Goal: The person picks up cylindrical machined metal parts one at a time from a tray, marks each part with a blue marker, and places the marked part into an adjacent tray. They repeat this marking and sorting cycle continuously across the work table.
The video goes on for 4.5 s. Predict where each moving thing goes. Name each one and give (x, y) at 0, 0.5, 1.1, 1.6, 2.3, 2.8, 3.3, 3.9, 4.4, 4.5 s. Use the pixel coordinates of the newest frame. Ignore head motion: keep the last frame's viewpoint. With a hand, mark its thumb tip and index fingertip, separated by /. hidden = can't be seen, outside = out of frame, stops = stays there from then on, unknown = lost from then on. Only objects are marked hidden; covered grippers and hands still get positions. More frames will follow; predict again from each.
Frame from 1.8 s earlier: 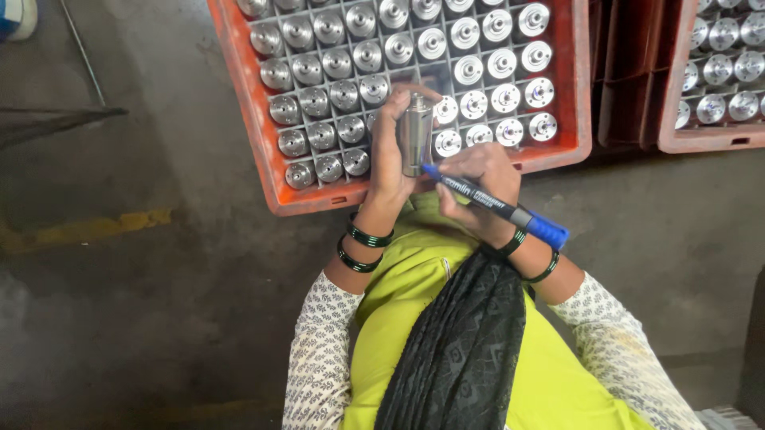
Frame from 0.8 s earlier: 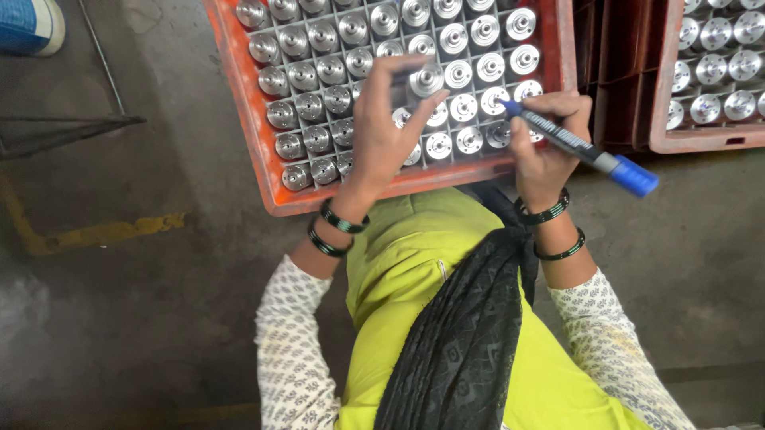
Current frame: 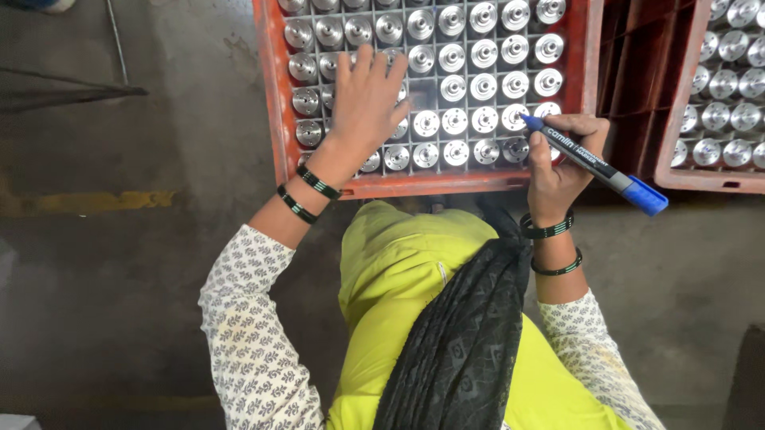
blue marker pen: (593, 164) (594, 157) (510, 197) (502, 185) (532, 187) (590, 157) (593, 163) (549, 165) (477, 184) (465, 204)
cylindrical steel part: (396, 92) (355, 89) (423, 137) (421, 135) (418, 126) (420, 89) stops
cylindrical steel part: (362, 95) (362, 95) (362, 95) (362, 95) (362, 95) hidden hidden (400, 111) (408, 135) (405, 135)
left hand: (408, 104)/(400, 60) (347, 80)/(353, 49) (418, 103)/(432, 102) (410, 95)/(433, 100) (425, 100)/(414, 85) (420, 85)/(404, 37) (376, 89)/(389, 51) (378, 87)/(403, 92) (401, 105)/(410, 98) (401, 106)/(410, 99)
right hand: (535, 131)/(555, 125) (535, 124)/(557, 120) (456, 167)/(471, 154) (448, 160)/(462, 146) (474, 156)/(492, 146) (529, 124)/(553, 121) (527, 134)/(551, 133) (494, 135)/(510, 121) (431, 156)/(436, 141) (425, 168)/(432, 151)

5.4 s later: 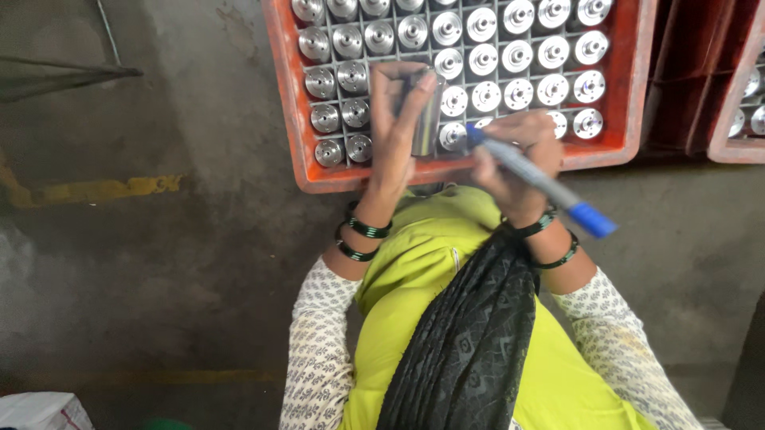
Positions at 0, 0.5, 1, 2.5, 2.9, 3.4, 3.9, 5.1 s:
blue marker pen: (540, 180) (600, 146) (600, 142) (521, 194) (527, 187) (588, 160) (594, 148) (534, 202)
cylindrical steel part: (423, 116) (422, 64) (414, 69) stops
cylindrical steel part: (353, 76) (353, 76) hidden (434, 129) (431, 129) (379, 74) stops
cylindrical steel part: (319, 82) (319, 82) (319, 82) (319, 82) (319, 82) (319, 82) (319, 82) (428, 126)
left hand: (426, 81)/(417, 67) (434, 70)/(434, 36) (370, 81)/(366, 31) (420, 84)/(443, 87) (408, 80)/(437, 86) (394, 90)/(368, 60) (335, 82)/(316, 40) (416, 99)/(444, 93)
right hand: (479, 148)/(497, 134) (535, 108)/(556, 103) (535, 109)/(554, 102) (458, 160)/(478, 142) (465, 155)/(478, 143) (519, 122)/(541, 112) (528, 111)/(550, 107) (476, 164)/(492, 150)

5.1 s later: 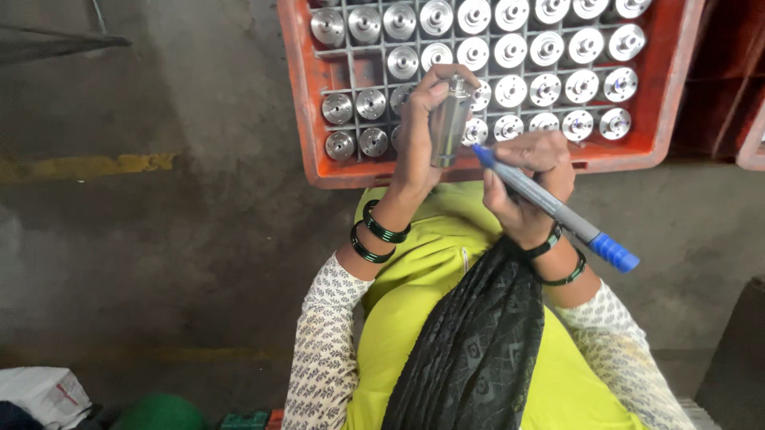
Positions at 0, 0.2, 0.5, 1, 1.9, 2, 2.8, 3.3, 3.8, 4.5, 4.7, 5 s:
blue marker pen: (553, 207) (539, 201) (549, 193) (523, 208) (610, 153) (610, 153) (562, 179) (516, 211) (533, 184) (581, 155) (585, 152) (589, 153)
cylindrical steel part: (448, 122) (451, 127) (453, 129) (449, 123) (367, 71) stops
cylindrical steel part: (337, 109) (337, 109) (337, 109) (337, 109) (337, 109) (349, 109) (446, 112) (447, 124) (446, 124) (334, 80) stops
left hand: (437, 91)/(465, 85) (436, 94)/(469, 91) (436, 84)/(463, 85) (425, 73)/(452, 79) (351, 110)/(340, 77) (344, 110)/(349, 81) (434, 74)/(454, 64) (440, 91)/(455, 80) (423, 74)/(443, 76) (353, 98)/(340, 62) (384, 114)/(373, 72) (384, 106)/(367, 56)
right hand: (494, 163)/(513, 150) (482, 155)/(497, 145) (488, 156)/(505, 144) (472, 164)/(490, 153) (542, 114)/(566, 110) (543, 113)/(564, 108) (495, 147)/(516, 136) (464, 156)/(484, 151) (474, 151)/(487, 137) (521, 122)/(538, 113) stops

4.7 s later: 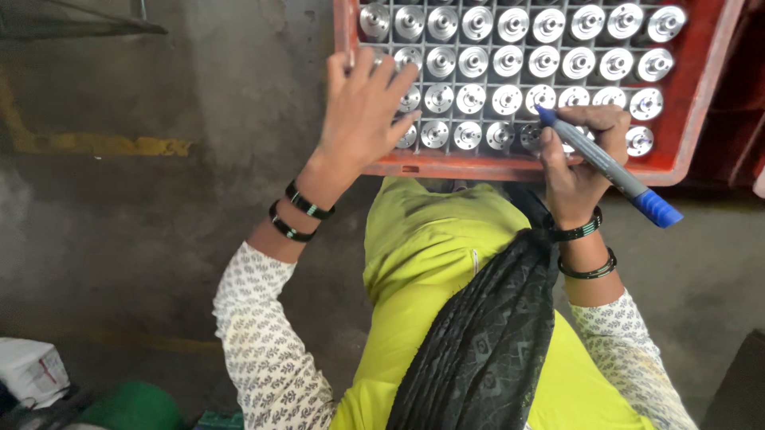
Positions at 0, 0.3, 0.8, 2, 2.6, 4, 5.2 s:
blue marker pen: (607, 165) (611, 167) (613, 171) (549, 183) (524, 123) (560, 202) (555, 169)
cylindrical steel part: (408, 98) (405, 94) (449, 112) (462, 122) (379, 98) (361, 97) (361, 97)
cylindrical steel part: (440, 98) (440, 98) (440, 98) (440, 98) (440, 98) (460, 123) (430, 92)
left hand: (413, 110)/(409, 67) (416, 100)/(407, 48) (434, 79)/(466, 73) (442, 76)/(467, 77) (390, 135)/(394, 112) (453, 82)/(478, 82) (444, 101)/(426, 74)
right hand: (548, 129)/(566, 123) (551, 130)/(568, 125) (548, 136)/(571, 129) (486, 155)/(506, 140) (471, 109)/(490, 86) (501, 160)/(518, 145) (516, 128)/(543, 107)

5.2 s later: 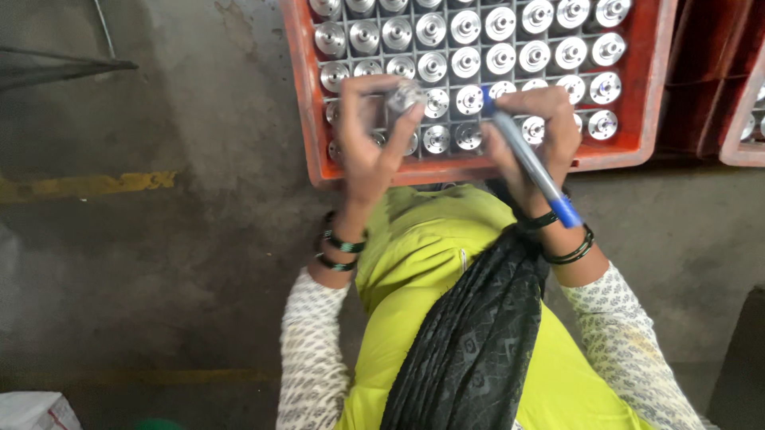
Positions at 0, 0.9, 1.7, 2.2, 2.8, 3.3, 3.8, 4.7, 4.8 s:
blue marker pen: (530, 159) (514, 132) (546, 189) (531, 200) (574, 171) (487, 107) (532, 153) (558, 177) (555, 171)
cylindrical steel part: (404, 102) (374, 109) stops
cylindrical steel part: (435, 103) (447, 87) (461, 120) (460, 124) (444, 114) (407, 107) stops
cylindrical steel part: (470, 99) (470, 99) (470, 99) (470, 99) (470, 99) (470, 97) (451, 101) (460, 116) (460, 121)
left hand: (418, 109)/(398, 85) (390, 67)/(423, 58) (469, 86)/(466, 84) (452, 77)/(465, 82) (455, 98)/(442, 81) (417, 124)/(414, 93) (431, 62)/(470, 68) (442, 71)/(478, 82) (444, 74)/(479, 86)
right hand: (489, 125)/(511, 103) (443, 133)/(487, 93) (492, 150)/(508, 138) (480, 158)/(495, 145) (508, 130)/(530, 115) (456, 113)/(474, 77) (478, 147)/(519, 117) (501, 147)/(519, 132) (495, 146)/(514, 130)

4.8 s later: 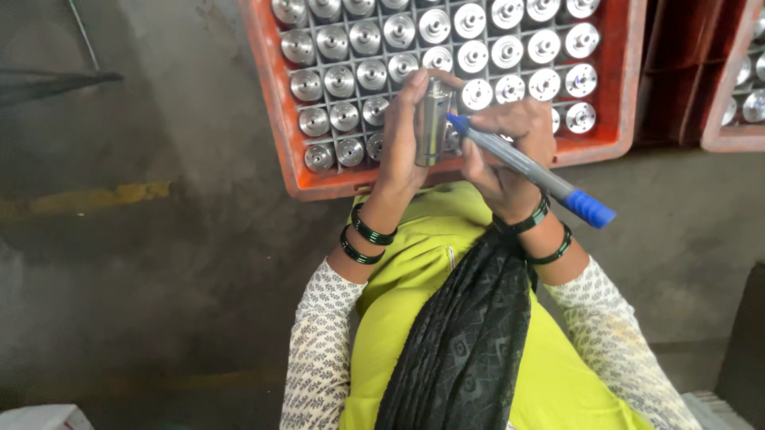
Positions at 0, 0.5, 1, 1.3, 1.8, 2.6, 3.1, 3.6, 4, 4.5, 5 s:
blue marker pen: (530, 170) (508, 200) (527, 184) (559, 116) (491, 97) (548, 131) (542, 172) (521, 183) (516, 190) (611, 117) (619, 119)
cylindrical steel part: (432, 123) (427, 124) (427, 121) (416, 124) (412, 103) (405, 99) hidden hidden hidden hidden hidden
cylindrical steel part: (477, 94) (477, 94) (477, 94) (477, 94) (476, 92) (450, 101) (445, 117) (443, 118) (441, 115) (430, 122) (457, 104)
left hand: (411, 76)/(449, 86) (407, 79)/(435, 81) (420, 85)/(427, 79) (428, 139)/(419, 106) (418, 126)/(417, 96) (434, 61)/(458, 60) (440, 74)/(456, 75) (429, 69)/(455, 75) (420, 69)/(450, 75) (416, 72)/(447, 83) (436, 83)/(466, 69)
right hand: (468, 146)/(485, 130) (458, 163)/(467, 152) (464, 152)/(485, 139) (514, 87)/(533, 78) (463, 107)/(481, 68) (521, 109)/(552, 72) (484, 141)/(495, 126) (470, 151)/(482, 136) (462, 157)/(479, 141) (545, 87)/(561, 77) (557, 88)/(579, 71)

